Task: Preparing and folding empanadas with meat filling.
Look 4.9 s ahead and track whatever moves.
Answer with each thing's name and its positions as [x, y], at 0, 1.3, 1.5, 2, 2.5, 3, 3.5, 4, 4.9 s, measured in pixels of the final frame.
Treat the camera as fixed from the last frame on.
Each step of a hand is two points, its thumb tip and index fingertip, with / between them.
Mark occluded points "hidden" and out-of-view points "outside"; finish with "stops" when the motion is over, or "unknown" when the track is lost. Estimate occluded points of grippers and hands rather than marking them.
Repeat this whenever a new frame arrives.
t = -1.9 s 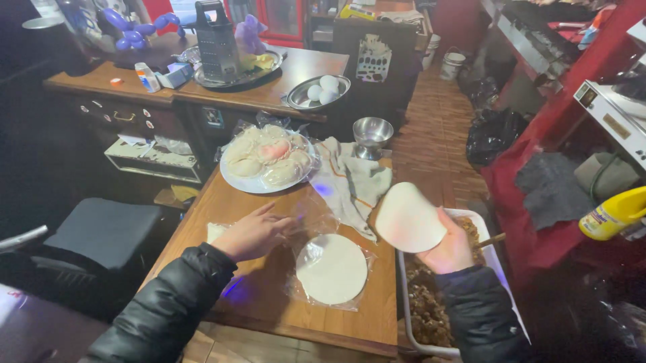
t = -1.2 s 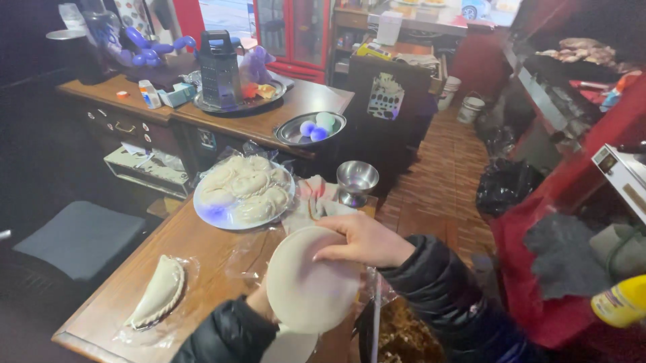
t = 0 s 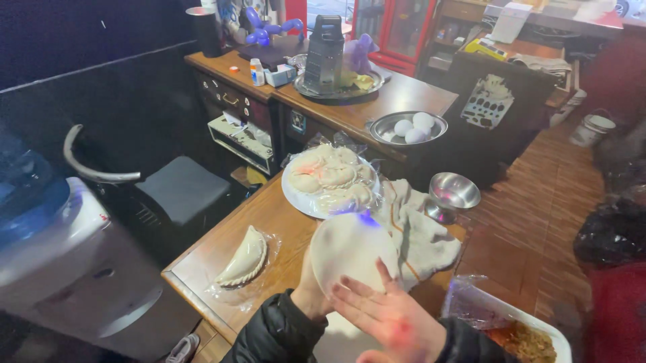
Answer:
round empanada dough disc: [353, 257] [341, 251] [349, 290] outside outside outside outside outside outside
left hand: [324, 228]/[363, 225] [308, 225]/[349, 215] [309, 262]/[358, 244] outside/[434, 361] outside outside outside outside/[455, 362] [458, 358]/outside
right hand: [358, 359]/[342, 283] outside/[356, 289] [380, 357]/[384, 301] outside outside outside outside outside outside

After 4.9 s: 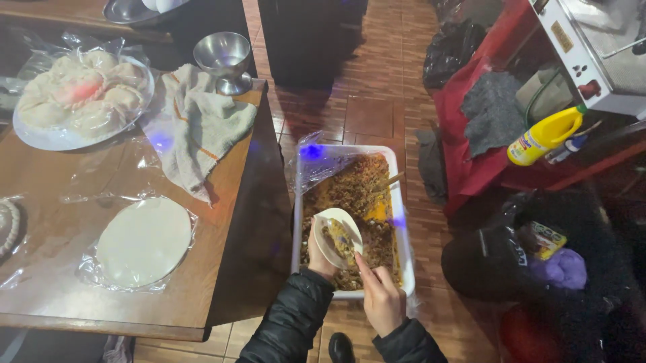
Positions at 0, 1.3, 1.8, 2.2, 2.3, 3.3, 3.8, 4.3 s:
round empanada dough disc: [337, 237] [283, 289] [317, 256] [327, 255] [327, 254] [331, 241] [330, 240] [323, 239]
metal spoon with black handle: [350, 249] [340, 258] [328, 254] [362, 248] [372, 248] [353, 262] [364, 247] [349, 258]
left hand: [313, 217]/[336, 214] [259, 275]/[277, 268] [292, 239]/[313, 231] [306, 231]/[328, 229] [309, 230]/[328, 229] [307, 222]/[327, 216] [311, 221]/[329, 215] [298, 222]/[316, 216]
right hand: [366, 276]/[359, 252] [349, 262]/[341, 254] [355, 276]/[345, 256] [396, 259]/[373, 245] [401, 260]/[382, 247] [382, 286]/[370, 264] [388, 270]/[371, 251] [370, 285]/[357, 262]

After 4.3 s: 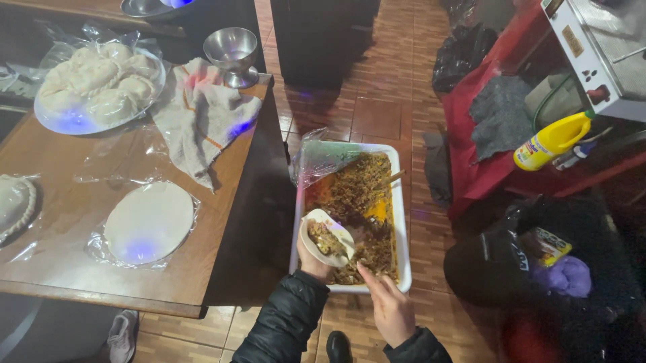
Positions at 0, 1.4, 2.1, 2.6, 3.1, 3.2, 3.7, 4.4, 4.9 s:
round empanada dough disc: [327, 238] [317, 252] [334, 237] [331, 232] [335, 235] [335, 233] [330, 229] [333, 238] [297, 239]
metal spoon with black handle: [352, 259] [354, 249] [355, 257] [351, 262] [351, 243] [359, 240] [355, 263] [344, 248] [366, 249]
left hand: [303, 220]/[321, 215] [293, 238]/[310, 230] [309, 219]/[331, 215] [303, 216]/[325, 210] [305, 216]/[335, 212] [303, 216]/[332, 210] [302, 215]/[327, 205] [301, 220]/[331, 213] [270, 229]/[294, 218]
right hand: [373, 287]/[361, 264] [373, 268]/[362, 257] [375, 291]/[364, 268] [373, 289]/[365, 267] [368, 276]/[358, 254] [378, 278]/[370, 254] [385, 293]/[373, 269] [370, 278]/[355, 254] [379, 259]/[378, 251]

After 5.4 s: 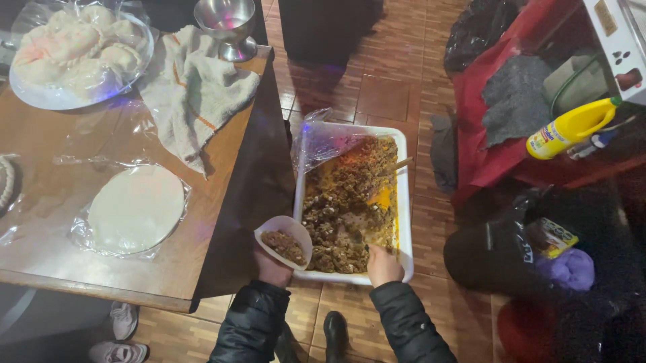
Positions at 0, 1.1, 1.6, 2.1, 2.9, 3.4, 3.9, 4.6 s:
round empanada dough disc: [284, 242] [293, 246] [301, 251] [305, 255] [296, 256] [307, 248] [349, 242] [351, 236]
metal spoon with black handle: [365, 242] [378, 239] [355, 249] [356, 244] [355, 242] [366, 236] [374, 238] [378, 244]
left hand: [258, 232]/[276, 224] [267, 232]/[287, 225] [274, 236]/[294, 228] [278, 240]/[298, 231] [268, 243]/[287, 234] [280, 233]/[300, 224] [322, 220]/[348, 215] [322, 213]/[351, 210]
right hand: [372, 250]/[371, 246] [386, 244]/[385, 238] [368, 254]/[366, 251] [370, 250]/[369, 246] [369, 246]/[367, 241] [382, 251]/[374, 243] [390, 268]/[386, 250] [389, 277]/[384, 255]

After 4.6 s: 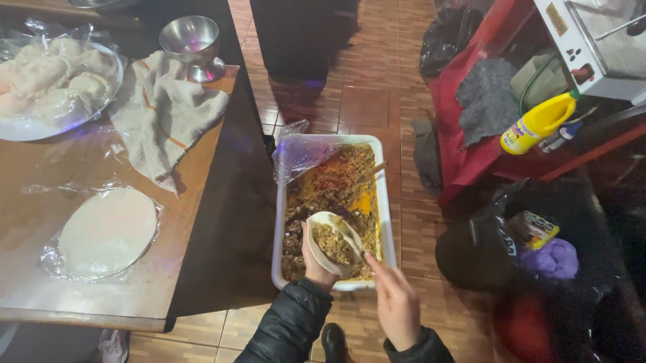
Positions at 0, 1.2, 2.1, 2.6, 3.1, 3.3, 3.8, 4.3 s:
round empanada dough disc: [334, 243] [327, 240] [319, 236] [310, 233] stops
metal spoon with black handle: [357, 248] [338, 251] [359, 261] [361, 265] hidden hidden hidden hidden
left hand: [304, 222]/[332, 217] [295, 221]/[322, 214] [295, 218]/[315, 210] [286, 219]/[302, 214] [287, 217]/[314, 216] [289, 216]/[315, 216] [288, 219]/[315, 219] [283, 220]/[315, 221]
right hand: [371, 281]/[364, 259] [357, 279]/[350, 259] [391, 279]/[380, 265] [373, 271]/[369, 257] [345, 260]/[348, 249] stops

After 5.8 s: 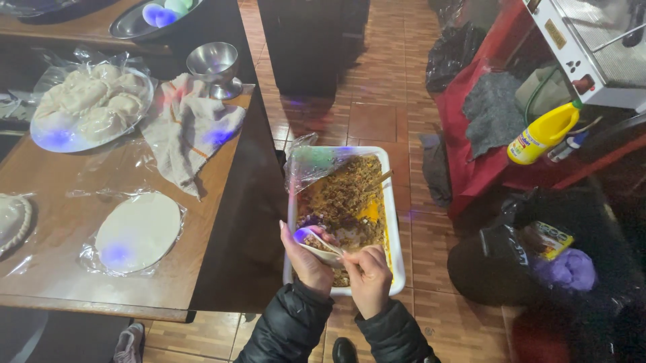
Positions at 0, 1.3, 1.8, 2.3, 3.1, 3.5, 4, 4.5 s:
round empanada dough disc: [322, 247] [339, 248] [346, 255] [346, 254] [353, 254] [354, 256] [353, 251] [355, 248]
left hand: [280, 223]/[315, 233] [320, 231]/[334, 223] [341, 249]/[343, 242] [345, 250]/[342, 240] [348, 255]/[350, 237] [340, 240]/[339, 240] [354, 259]/[345, 226] [366, 274]/[363, 243]
right hand: [341, 257]/[345, 258] [349, 253]/[353, 251] [356, 254]/[358, 250] [357, 253]/[362, 250] [363, 254]/[369, 252] [366, 252]/[370, 249] [364, 249]/[372, 246] [362, 238]/[365, 234]

